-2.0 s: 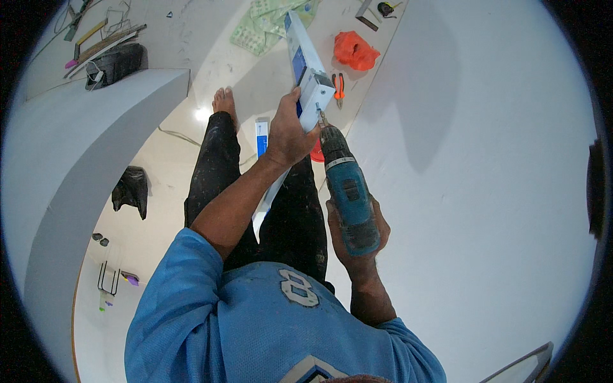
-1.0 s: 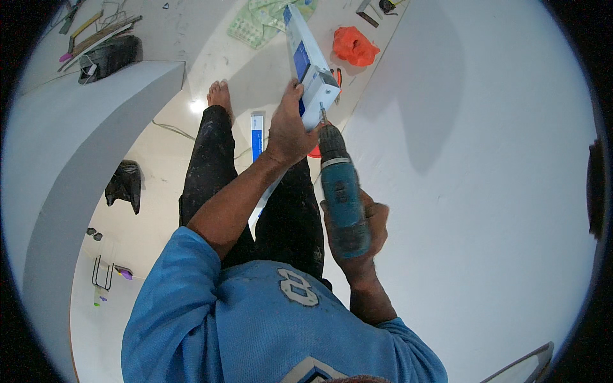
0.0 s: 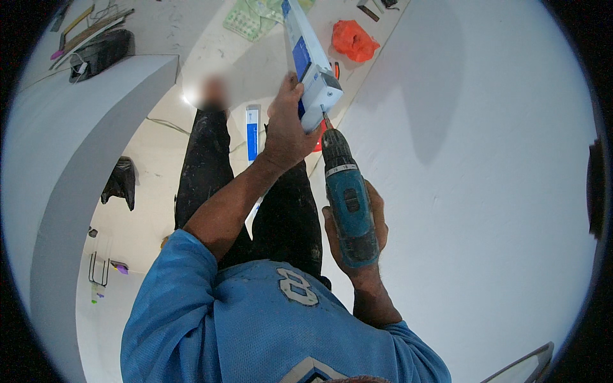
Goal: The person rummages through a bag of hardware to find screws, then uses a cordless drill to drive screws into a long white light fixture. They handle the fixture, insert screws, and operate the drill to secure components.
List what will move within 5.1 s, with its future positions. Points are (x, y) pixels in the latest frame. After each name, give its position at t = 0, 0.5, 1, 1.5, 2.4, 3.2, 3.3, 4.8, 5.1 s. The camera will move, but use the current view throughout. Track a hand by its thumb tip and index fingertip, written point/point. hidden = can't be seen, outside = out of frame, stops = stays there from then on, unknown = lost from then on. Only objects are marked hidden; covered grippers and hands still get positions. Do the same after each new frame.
teal cordless drill: (349, 199) (344, 204) (347, 202) (349, 196) (355, 190) (350, 196) (349, 198) (306, 57) (306, 57)
long white L-shaped aluminum frame: (315, 86) (314, 87) (314, 86) (315, 84) (315, 84) (310, 83) (307, 82) (250, 91) (287, 84)
left hand: (319, 124)/(301, 87) (320, 127)/(302, 87) (319, 123)/(300, 86) (320, 122)/(301, 86) (320, 122)/(300, 86) (318, 123)/(295, 87) (316, 121)/(293, 86) (263, 109)/(236, 72) (273, 125)/(247, 72)
right hand: (326, 215)/(359, 185) (326, 218)/(361, 188) (330, 213)/(360, 173) (331, 209)/(361, 169) (326, 209)/(360, 162) (330, 213)/(358, 168) (332, 214)/(362, 170) (235, 163)/(239, 146) (269, 132)/(272, 121)

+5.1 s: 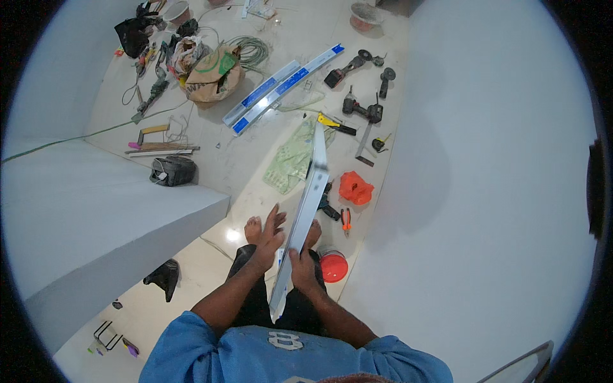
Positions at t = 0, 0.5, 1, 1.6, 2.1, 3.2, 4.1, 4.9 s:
long white L-shaped aluminum frame: (303, 220) (342, 130) (332, 112) (326, 26) (333, 11) (350, 56) (344, 42) (348, 50)
left hand: (291, 241)/(278, 211) (305, 259)/(291, 242) (350, 83)/(335, 79) (334, 47)/(329, 46) (342, 12)/(338, 13) (257, 141)/(249, 140) (251, 130)/(247, 121) (235, 124)/(229, 117)
right hand: (291, 251)/(294, 245) (369, 83)/(355, 95) (290, 245)/(315, 225) (297, 125)/(309, 129) (288, 144)/(300, 139) (328, 80)/(331, 85) (325, 76)/(332, 82) (328, 79)/(342, 87)

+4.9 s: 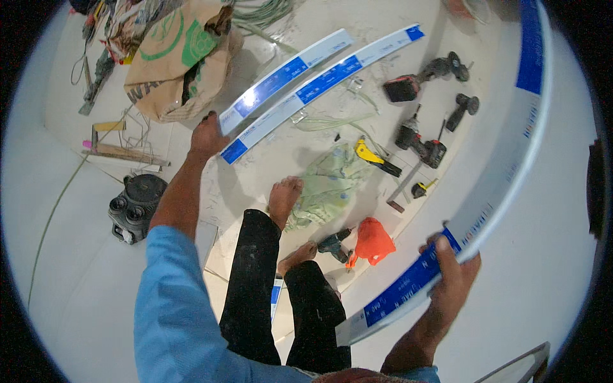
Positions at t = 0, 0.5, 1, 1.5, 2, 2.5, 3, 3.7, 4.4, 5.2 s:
long white L-shaped aluminum frame: (503, 177) (474, 230) (429, 288) (428, 287) (419, 260) (485, 183) (482, 203) (484, 256) (491, 332) (488, 311)
short white aluminum profile with blue film: (279, 77) (294, 338) (334, 339) (339, 321) (344, 328) (340, 324) (325, 326) (312, 327) (319, 368) (306, 371)
left hand: (227, 136)/(216, 121) (251, 335)/(231, 268) (329, 323)/(325, 308) (314, 322)/(310, 299) (349, 321)/(350, 309) (345, 330)/(351, 320) (338, 325)/(343, 316) (312, 314)/(317, 312) (315, 347)/(330, 346) (302, 347)/(318, 345)
right hand: (442, 238)/(447, 229) (464, 230)/(457, 226) (514, 220)/(496, 207) (526, 223)/(504, 209) (510, 197)/(492, 186) (458, 190)/(451, 187) (450, 218)/(439, 212) (414, 296)/(411, 282) outside/(394, 378) (397, 369)/(404, 353)

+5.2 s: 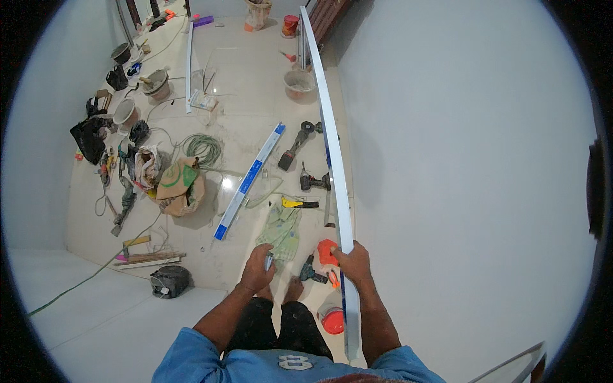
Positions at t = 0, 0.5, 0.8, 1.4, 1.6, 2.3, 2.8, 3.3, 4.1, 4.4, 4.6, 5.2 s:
long white L-shaped aluminum frame: (338, 182) (346, 179) (344, 181) (356, 191) (356, 188) (348, 151) (337, 193) (325, 211) (331, 206) (325, 191) (326, 189) (317, 254)
short white aluminum profile with blue film: (269, 259) (274, 259) (276, 264) (281, 275) (286, 276) (292, 263) (297, 246) (296, 259) (290, 276) (287, 295) (289, 288) (297, 294)
left hand: (272, 264)/(270, 246) (275, 265)/(275, 246) (277, 270)/(278, 251) (283, 280)/(286, 263) (287, 281)/(289, 265) (292, 269)/(294, 251) (308, 256)/(308, 238) (310, 271)/(303, 255) (311, 297)/(303, 274) (302, 312)/(292, 282) (295, 300)/(291, 278) (311, 295)/(299, 279)
right hand: (333, 250)/(343, 249) (334, 253)/(337, 252) (331, 261)/(335, 260) (339, 284)/(342, 286) (338, 266)/(340, 269) (332, 197)/(336, 203) (327, 179)/(331, 186) (325, 170)/(331, 177) (325, 179)/(333, 185) (312, 188)/(318, 190) (312, 185)/(315, 185) (316, 256)/(310, 243)

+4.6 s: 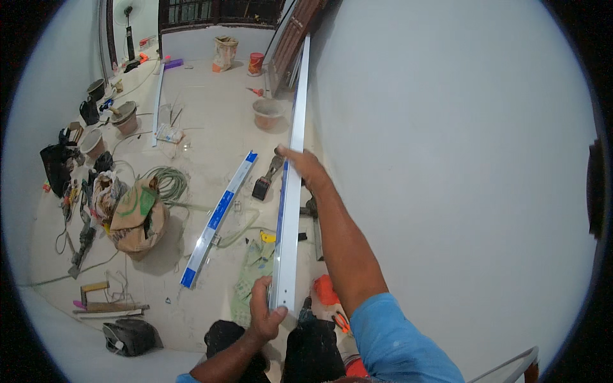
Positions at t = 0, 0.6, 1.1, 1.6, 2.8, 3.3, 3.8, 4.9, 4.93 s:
long white L-shaped aluminum frame: (294, 158) (298, 223) (296, 223) (295, 225) (288, 227) (289, 231) (302, 238) (299, 247) (299, 246)
short white aluminum profile with blue film: (270, 292) (284, 299) (285, 291) hidden (290, 303) (296, 301) (289, 295) (285, 306) (285, 307)
left hand: (282, 308)/(271, 280) (306, 297)/(281, 271) (302, 280)/(280, 262) (305, 283)/(283, 264) (285, 297)/(279, 276) (278, 275)/(268, 249) (294, 272)/(290, 252) (294, 273)/(298, 257) (295, 272)/(299, 255)
right hand: (277, 149)/(282, 161) (297, 216)/(285, 211) (295, 208)/(285, 209) (297, 208)/(284, 210) (294, 210)/(282, 209) (293, 214)/(277, 214) (280, 311)/(296, 266) (277, 313)/(297, 271) (280, 313)/(300, 271)

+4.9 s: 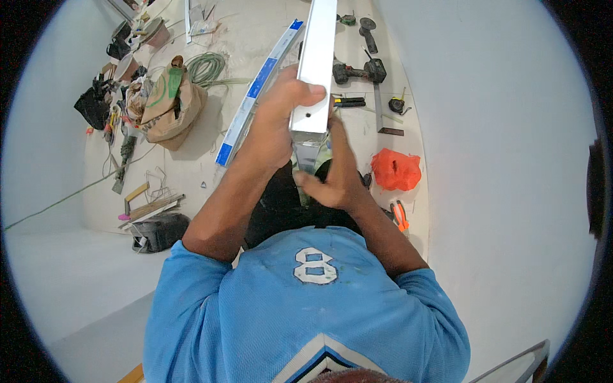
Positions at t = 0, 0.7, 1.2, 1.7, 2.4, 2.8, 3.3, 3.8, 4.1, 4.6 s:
long white L-shaped aluminum frame: (318, 53) (315, 43) (321, 38) (331, 45) (336, 54) (333, 56) (336, 51) (330, 49) (325, 49) (318, 40)
short white aluminum profile with blue film: (306, 161) (291, 165) (291, 155) (294, 155) (291, 153) (291, 155) (292, 152) (291, 152) (288, 151) (285, 148)
left hand: (307, 87)/(324, 74) (315, 73)/(337, 76) (307, 118)/(360, 86) (321, 133)/(369, 84) (312, 134)/(360, 84) (306, 158)/(357, 96) (306, 151)/(357, 91) (308, 146)/(357, 88) (306, 140)/(354, 89) (300, 112)/(350, 85)
right hand: (300, 171)/(332, 107) (302, 142)/(322, 88) (329, 154)/(350, 101) (323, 162)/(358, 103) (318, 155)/(355, 106) (320, 154)/(343, 101) (329, 146)/(348, 95) (328, 144)/(340, 94) (325, 141)/(330, 90) (323, 142)/(326, 92)

